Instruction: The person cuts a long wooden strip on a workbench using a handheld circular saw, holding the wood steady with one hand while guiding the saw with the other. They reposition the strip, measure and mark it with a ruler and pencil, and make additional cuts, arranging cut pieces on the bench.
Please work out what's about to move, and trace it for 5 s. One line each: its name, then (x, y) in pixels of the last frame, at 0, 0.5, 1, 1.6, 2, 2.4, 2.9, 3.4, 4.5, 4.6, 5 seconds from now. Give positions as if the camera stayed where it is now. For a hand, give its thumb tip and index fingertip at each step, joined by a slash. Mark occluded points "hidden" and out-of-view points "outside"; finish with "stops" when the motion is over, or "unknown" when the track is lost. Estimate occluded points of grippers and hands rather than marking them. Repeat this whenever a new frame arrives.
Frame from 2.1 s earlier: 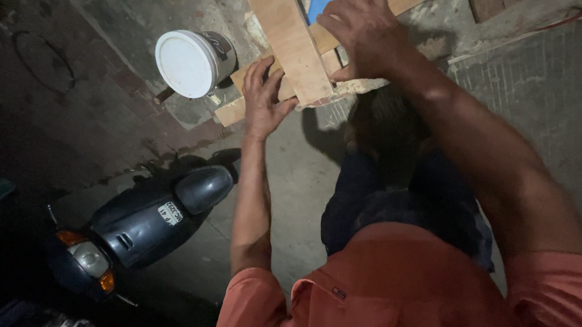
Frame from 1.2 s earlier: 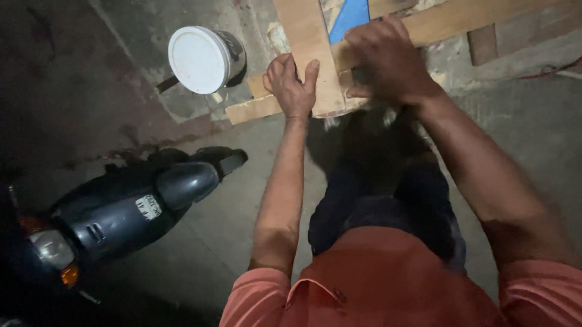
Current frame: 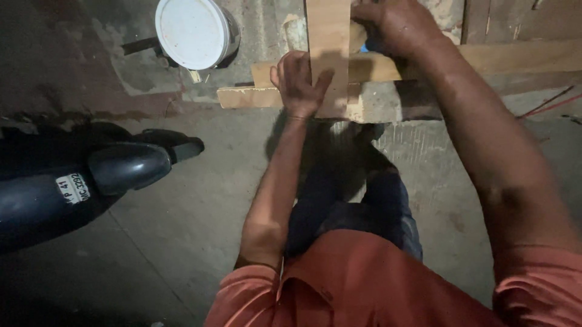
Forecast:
long wooden strip: (473, 60) (461, 63) (457, 73) (458, 57) (452, 70) (448, 77) (445, 76) (450, 66) (429, 60) stops
wide plywood plank: (328, 38) (333, 43) (330, 45) (329, 36) (332, 29) (338, 30) (338, 28) (332, 22) stops
left hand: (332, 74)/(310, 55) (339, 70)/(313, 52) (338, 66)/(313, 48) (337, 64)/(310, 47) (335, 64)/(313, 47) (340, 66)/(320, 48) (339, 63)/(318, 45) (318, 56)/(305, 46) (305, 47)/(293, 35) (306, 47)/(295, 35) (309, 44)/(299, 38)
right hand: (361, 41)/(354, 15) (376, 89)/(353, 21) (377, 88)/(353, 33) (366, 83)/(352, 34) (363, 83)/(365, 30) (369, 90)/(364, 30) (368, 93)/(358, 38) (361, 79)/(358, 44) unknown

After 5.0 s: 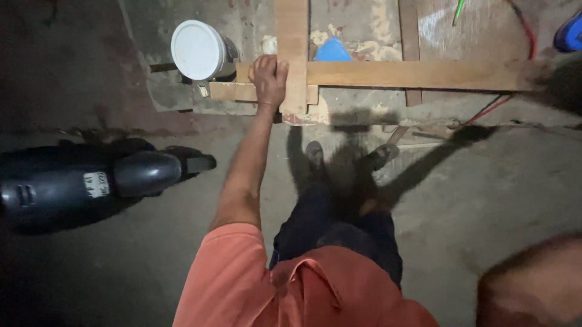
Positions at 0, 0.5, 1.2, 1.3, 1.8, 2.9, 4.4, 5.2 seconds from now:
red circular saw with board base: hidden hidden (371, 130) (372, 129) (370, 129) (374, 116) (375, 106) (379, 100)
left hand: (286, 61)/(279, 57) (301, 57)/(292, 53) (305, 56)/(297, 55) stops

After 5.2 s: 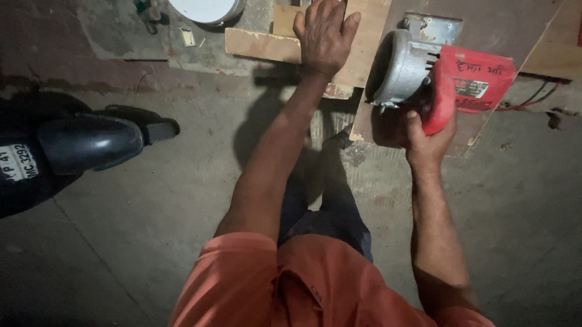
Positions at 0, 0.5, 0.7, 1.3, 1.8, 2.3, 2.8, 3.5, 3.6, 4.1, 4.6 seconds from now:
red circular saw with board base: (447, 75) (449, 72) (449, 70) (450, 67) (451, 63) (454, 62) (455, 57) (458, 53) (458, 51) (462, 45) (467, 35)
right hand: (413, 113)/(435, 91) (415, 109)/(439, 86) (416, 109)/(440, 86) (418, 106)/(441, 81) (417, 102)/(447, 68) (420, 101)/(445, 75) (420, 97)/(450, 63) (422, 92)/(451, 59) (424, 91)/(452, 59) (429, 88)/(454, 62) (431, 81)/(460, 46)

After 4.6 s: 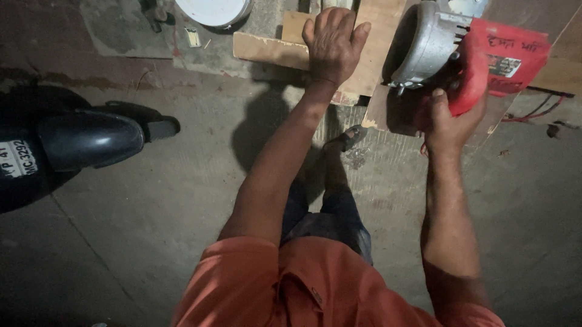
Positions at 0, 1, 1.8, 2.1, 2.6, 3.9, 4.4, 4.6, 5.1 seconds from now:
red circular saw with board base: (476, 49) (483, 33) (483, 31) (482, 53) (540, 253) hidden outside outside outside
left hand: (366, 26)/(355, 15) (368, 25)/(356, 17) (371, 22)/(359, 15) (371, 20)/(358, 14) (366, 19)/(354, 13) (327, 25)/(319, 16) (320, 23)/(310, 13) (315, 26)/(308, 9) (335, 26)/(326, 16)
right hand: (438, 92)/(468, 59) (450, 76)/(480, 40) (461, 57)/(492, 23) (459, 63)/(495, 35) (534, 213)/(542, 187) unknown

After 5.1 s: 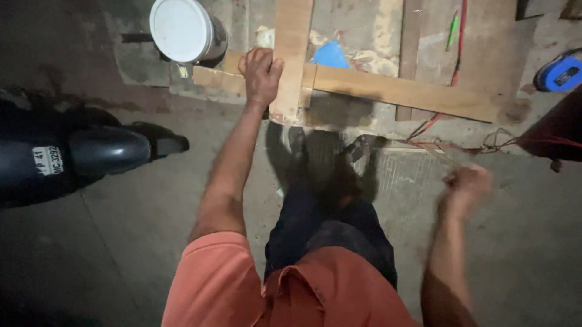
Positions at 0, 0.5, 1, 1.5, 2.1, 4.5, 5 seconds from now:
green pencil: (453, 30) (453, 30) (378, 54) (315, 74) hidden hidden (329, 76)
long wooden strip: (377, 88) (377, 88) (377, 88) (377, 88) (377, 88) (397, 94) (399, 94)
left hand: (282, 62)/(275, 55) (287, 65)/(279, 57) (292, 61)/(285, 54) (298, 63)/(291, 56) (297, 64)/(289, 56) (291, 56)/(285, 50) (292, 58)/(286, 52)
right hand: (485, 167)/(471, 167) (465, 45)/(473, 39) unknown

